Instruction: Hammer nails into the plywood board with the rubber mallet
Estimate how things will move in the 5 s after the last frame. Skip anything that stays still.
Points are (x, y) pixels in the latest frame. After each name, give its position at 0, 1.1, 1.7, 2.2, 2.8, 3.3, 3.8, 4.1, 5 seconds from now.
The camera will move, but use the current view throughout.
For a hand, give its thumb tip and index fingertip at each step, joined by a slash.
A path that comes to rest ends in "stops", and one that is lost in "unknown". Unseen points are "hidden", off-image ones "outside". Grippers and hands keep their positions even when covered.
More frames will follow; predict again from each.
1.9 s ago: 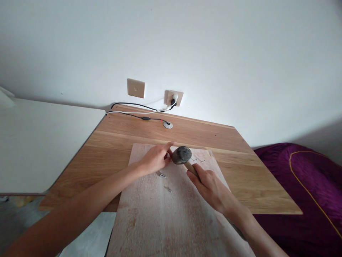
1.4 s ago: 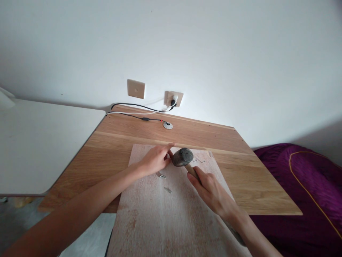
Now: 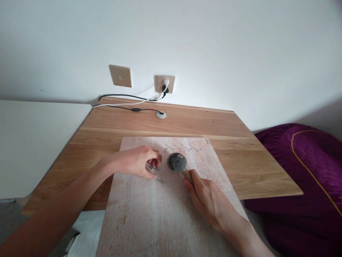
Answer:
rubber mallet: (186, 175) (187, 174) (187, 173) (188, 173) (187, 173) (185, 159) (174, 154) (174, 156) (190, 169)
small metal nail: (153, 168) (157, 144) (157, 145) (156, 148) (157, 148) (157, 149) (155, 148) (155, 149) (158, 149)
left hand: (154, 175)/(156, 170) (156, 146)/(154, 146) (156, 146)/(159, 147) (154, 149)/(156, 148) (159, 151)/(158, 152) (158, 150)/(162, 144) (157, 150)/(164, 138) stops
right hand: (187, 182)/(187, 188) (188, 181)/(187, 185) (190, 181)/(185, 183) (190, 179)/(186, 181) (191, 182)/(185, 180) (182, 166)/(189, 175) (173, 161)/(179, 169) (173, 162)/(178, 169) (192, 178)/(190, 179)

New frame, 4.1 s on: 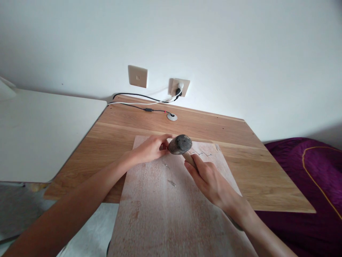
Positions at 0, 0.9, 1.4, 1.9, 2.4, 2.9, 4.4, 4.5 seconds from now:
rubber mallet: (188, 158) (202, 173) stops
left hand: (168, 150)/(177, 141) (167, 151)/(176, 141) (167, 151)/(174, 145) (170, 152)/(174, 145) (170, 153)/(174, 147) stops
right hand: (186, 163)/(191, 171) (205, 182)/(200, 183) (202, 182)/(194, 176) (202, 178)/(201, 182) (202, 180)/(199, 180) (204, 185)/(195, 176) (204, 183)/(198, 180) unknown

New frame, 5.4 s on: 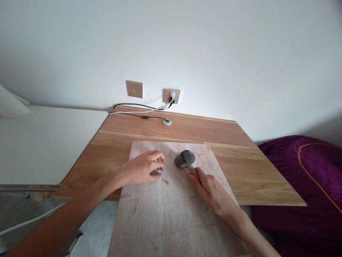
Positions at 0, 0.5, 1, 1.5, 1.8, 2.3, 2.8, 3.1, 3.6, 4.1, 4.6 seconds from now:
rubber mallet: (192, 171) (192, 170) (191, 170) (191, 170) (191, 170) (189, 169) (174, 154) (172, 157) (170, 159) (184, 167) (188, 173)
small metal nail: (160, 171) (156, 143) (158, 149) (157, 150) stops
small metal nail: (166, 181) (166, 181) (166, 181) (166, 181) (166, 181) (166, 181) (166, 181) (166, 181) (166, 181) (166, 181) (159, 167)
left hand: (159, 173)/(161, 172) (155, 147)/(156, 148) (157, 151)/(159, 150) (158, 152)/(158, 152) (158, 153)/(157, 153) (157, 153)/(160, 148) (156, 154)/(163, 146) (156, 154)/(163, 146) (154, 153)/(163, 145) (155, 153)/(162, 143) (165, 187)/(170, 188)
right hand: (192, 176)/(194, 183) (191, 177)/(193, 181) (191, 177)/(194, 184) (191, 177)/(194, 184) (191, 177)/(193, 184) (187, 173)/(191, 181) (171, 159)/(176, 167) (169, 163)/(174, 169) (169, 165)/(174, 170) (181, 173)/(184, 180) (186, 178)/(189, 184)

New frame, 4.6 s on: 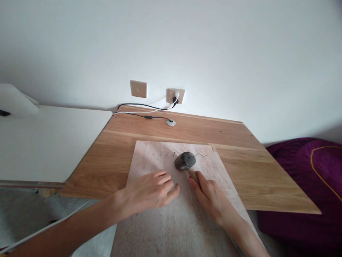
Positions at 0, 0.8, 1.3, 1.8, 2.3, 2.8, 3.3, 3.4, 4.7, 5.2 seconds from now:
rubber mallet: (192, 174) (194, 173) (194, 173) (179, 159) (172, 157) (171, 158) (171, 159) (170, 159) (266, 180) (266, 180)
plywood board: (176, 192) (176, 192) (176, 192) (176, 192) (176, 192) (176, 192) (176, 192) (176, 192) (176, 192) (214, 191)
small metal nail: (162, 168) (154, 150) (154, 152) (153, 154) (151, 154) (151, 153) (151, 154) (151, 153) (157, 152) hidden
left hand: (169, 188)/(174, 189) (153, 152)/(155, 151) (153, 153)/(154, 154) (153, 154)/(157, 146) (152, 154)/(158, 144) (152, 154)/(158, 143) (151, 153)/(158, 143) (151, 153)/(157, 143) (141, 176)/(138, 168) (181, 180)/(181, 174)
right hand: (190, 179)/(193, 185) (190, 179)/(193, 185) (190, 179)/(194, 186) (174, 168)/(179, 175) (165, 163)/(169, 169) (166, 164)/(169, 169) (165, 165)/(169, 170) (166, 165)/(170, 171) (215, 203)/(211, 201) (269, 209)/(272, 195)

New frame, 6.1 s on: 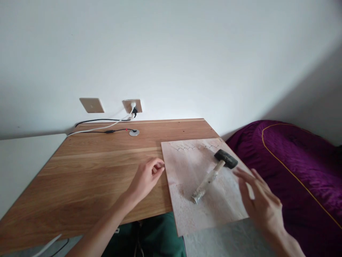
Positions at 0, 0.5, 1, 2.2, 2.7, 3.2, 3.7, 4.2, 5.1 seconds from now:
rubber mallet: (215, 171) (215, 171) (215, 171) (215, 171) (215, 171) (215, 171) (215, 171) (215, 171) (152, 192)
plywood board: (206, 176) (206, 176) (206, 176) (206, 176) (206, 176) (206, 176) (205, 177) (163, 187) (134, 205)
left hand: (164, 169)/(165, 169) (160, 230)/(165, 221) (147, 250)/(148, 242) (148, 241)/(138, 230) (137, 205)/(151, 199) (164, 149)/(166, 146) (168, 150)/(168, 145) (129, 148)/(130, 149) (118, 166)/(119, 161)
right hand: (238, 183)/(231, 173) (157, 238)/(151, 240) (138, 249)/outside (138, 250)/outside (147, 256)/(140, 248) (245, 187)/(249, 179) (255, 189)/(260, 185) (225, 212)/(221, 200) (167, 183)/(155, 173)

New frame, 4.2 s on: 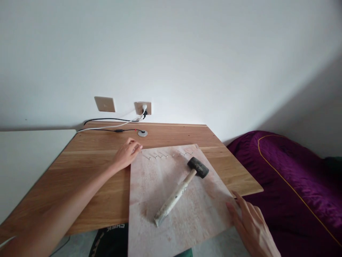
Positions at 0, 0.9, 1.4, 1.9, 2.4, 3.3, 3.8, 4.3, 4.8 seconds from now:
rubber mallet: (185, 183) (166, 191) (172, 200) stops
plywood board: (174, 187) (148, 202) stops
left hand: (141, 146)/(141, 148) (132, 163)/(132, 159) (124, 163)/(128, 159) (120, 163)/(123, 163) (122, 163)/(123, 164) (125, 161)/(122, 163) (124, 162)/(123, 163) (130, 164)/(128, 166) (130, 161)/(134, 162)
right hand: (234, 212)/(229, 201) (179, 182)/(168, 172) (187, 183)/(176, 169) (172, 155)/(176, 158) (174, 155)/(173, 157) (165, 156)/(169, 159) (168, 157)/(167, 160) (159, 169)/(158, 172) (154, 174)/(156, 177)

